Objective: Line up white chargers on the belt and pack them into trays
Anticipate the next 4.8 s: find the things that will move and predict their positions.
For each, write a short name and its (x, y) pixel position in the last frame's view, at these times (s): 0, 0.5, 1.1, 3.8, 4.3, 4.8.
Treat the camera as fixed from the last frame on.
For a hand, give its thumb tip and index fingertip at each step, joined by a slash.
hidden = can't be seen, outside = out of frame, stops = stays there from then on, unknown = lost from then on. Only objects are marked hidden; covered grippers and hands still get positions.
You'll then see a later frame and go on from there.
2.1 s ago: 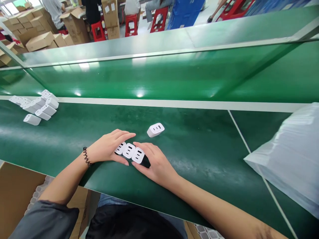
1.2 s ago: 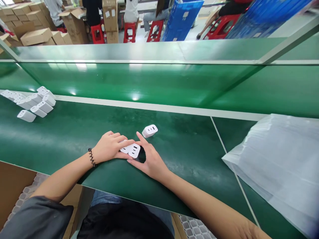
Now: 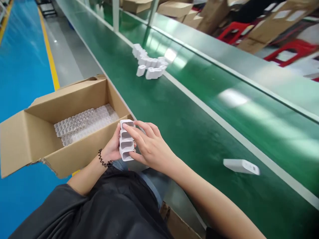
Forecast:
bunch of white charger shells: (127, 140) (105, 112) (70, 139) hidden hidden hidden
left hand: (121, 123)/(136, 131) (68, 137)/(70, 137) (66, 138)/(68, 140) unknown
right hand: (130, 147)/(123, 123) (106, 117)/(100, 106) (74, 141)/(69, 142) outside outside outside

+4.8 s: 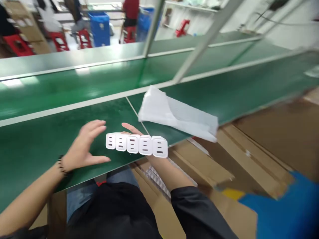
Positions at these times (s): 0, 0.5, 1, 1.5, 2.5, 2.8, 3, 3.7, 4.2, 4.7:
white charger shell: (111, 141) (66, 143) hidden hidden (54, 144) (53, 144) (52, 143) (52, 146) stops
white charger shell: (121, 142) (75, 140) (68, 144) (65, 144) (64, 142) (64, 142) (64, 142) (61, 142) (60, 144) (61, 145)
white charger shell: (133, 144) (60, 134) (59, 136) (56, 136) (55, 139) stops
white charger shell: (146, 145) (94, 134) (80, 148) (80, 148) (83, 140) (82, 140) (83, 139) (82, 135) (84, 136) (85, 137)
white charger shell: (160, 147) (79, 130) (75, 128) (82, 130) (72, 122) stops
left hand: (107, 157)/(102, 126) (81, 145)/(78, 131) (76, 144)/(75, 133) (74, 146)/(73, 131) (60, 154)/(64, 132) (59, 150)/(61, 134) (54, 148)/(59, 133) (63, 148)/(68, 132) (68, 147)/(65, 138) (65, 153)/(65, 135)
right hand: (132, 137)/(121, 126) (78, 136)/(72, 135) (84, 132)/(83, 131) (98, 129)/(85, 125) (82, 146)/(78, 137) (82, 144)/(78, 135) (83, 142)/(77, 134) (84, 138)/(77, 131) (82, 141)/(80, 132) (84, 141)/(78, 130)

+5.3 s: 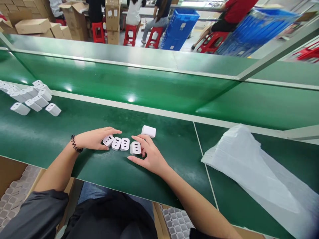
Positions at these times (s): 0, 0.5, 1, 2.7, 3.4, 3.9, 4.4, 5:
white charger shell: (108, 140) hidden hidden hidden hidden (103, 135) stops
white charger shell: (116, 143) (118, 143) (118, 144) hidden hidden (111, 138) stops
white charger shell: (125, 144) (126, 144) (126, 143) hidden hidden (119, 139) stops
white charger shell: (136, 148) (133, 146) (133, 145) hidden hidden (126, 143) stops
white charger shell: (149, 131) (148, 131) (147, 138) (133, 145) stops
white charger shell: hidden hidden hidden hidden hidden (193, 213) (128, 182) (116, 173)
white charger shell: hidden hidden hidden hidden hidden (203, 237) (134, 185) (130, 167)
white charger shell: hidden hidden hidden hidden (178, 221) outside (142, 188) (137, 175)
left hand: (109, 147)/(121, 133) (126, 156)/(131, 134) (128, 150)/(131, 139) unknown
right hand: (130, 155)/(131, 139) (146, 137)/(145, 126) (145, 145)/(143, 131) (173, 213)/(174, 214) (184, 223)/(182, 221) outside/(196, 198) (141, 187)/(132, 171) (138, 176)/(135, 163)

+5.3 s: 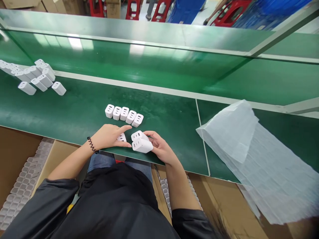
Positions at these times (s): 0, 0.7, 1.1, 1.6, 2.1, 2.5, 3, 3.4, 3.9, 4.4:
white charger shell: (138, 137) (139, 138) (137, 137) (128, 141) (129, 142) (133, 143) (133, 142) (131, 140) (126, 137) (127, 138)
white charger shell: (143, 145) (145, 147) (144, 146) (137, 146) (148, 139) (146, 145) (143, 142) (141, 143) (134, 139) (135, 139)
left hand: (129, 145)/(128, 127) (118, 140)/(129, 126) (127, 142)/(127, 123) (127, 148)/(136, 132) (131, 145)/(133, 138) (135, 146)/(141, 136) (135, 146)/(145, 131) (117, 144)/(124, 122) (124, 145)/(127, 130) (125, 144)/(127, 133)
right hand: (145, 144)/(143, 135) (147, 145)/(143, 134) (145, 144)/(140, 134) (138, 144)/(135, 139) (151, 140)/(151, 136) (152, 150)/(148, 141) (142, 149)/(148, 138) (136, 149)/(138, 133) (128, 145)/(130, 128) (129, 144)/(131, 127)

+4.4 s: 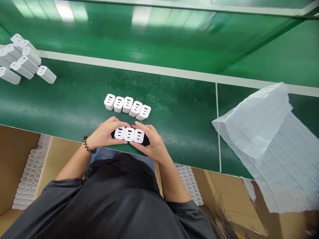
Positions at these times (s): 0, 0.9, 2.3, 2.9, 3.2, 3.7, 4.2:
white charger shell: (110, 102) (110, 102) (113, 100) (110, 101) (113, 105) (114, 111) (114, 112)
white charger shell: (119, 104) (119, 104) (119, 104) (119, 104) (122, 104) (123, 109) (123, 110)
white charger shell: (128, 104) (128, 104) (128, 104) (128, 104) (131, 104) (133, 108) (133, 110)
white charger shell: (136, 109) (136, 109) (137, 106) (136, 108) (138, 108) (141, 111) (143, 111)
white charger shell: (144, 112) (144, 112) (144, 111) (144, 111) (145, 112) (148, 114) (151, 114)
white charger shell: (129, 134) (139, 137) stops
white charger shell: (139, 135) (153, 132) (170, 109) stops
left hand: (127, 141)/(130, 128) (126, 142)/(130, 119) (122, 115)/(131, 89) (112, 109)/(122, 86) (117, 113)/(127, 95) (121, 115)/(129, 102) (122, 116)/(129, 103)
right hand: (132, 140)/(135, 122) (153, 137)/(171, 115) (135, 117)/(139, 95) (134, 116)/(137, 95) (133, 116)/(133, 97) (136, 117)/(134, 100) (141, 117)/(137, 98)

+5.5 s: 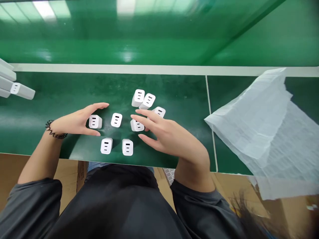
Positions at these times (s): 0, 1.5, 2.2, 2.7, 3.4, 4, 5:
white charger shell: (95, 121) (101, 118) (93, 119) (97, 122) hidden hidden hidden
white charger shell: (116, 120) (111, 118) (103, 121) (105, 122) (103, 125) (105, 129) (105, 129)
white charger shell: (137, 125) (137, 125) (137, 125) (122, 122) (119, 125) (121, 127) (121, 126)
white charger shell: (106, 145) (110, 140) (113, 122) (114, 122) (111, 125) (114, 127) (114, 127)
white charger shell: (128, 147) hidden (134, 133) (132, 125) (129, 127) (132, 128) (132, 128)
left hand: (100, 135)/(107, 104) (111, 124)/(113, 113) (99, 130)/(110, 109) (107, 131)/(112, 110) (104, 132)/(116, 114) (106, 135)/(117, 118) (107, 135)/(119, 116)
right hand: (142, 131)/(130, 118) (115, 145)/(108, 145) (131, 137)/(119, 115) (126, 130)/(120, 110) (122, 132)/(116, 120) (123, 132)/(118, 123) (122, 132)/(118, 123)

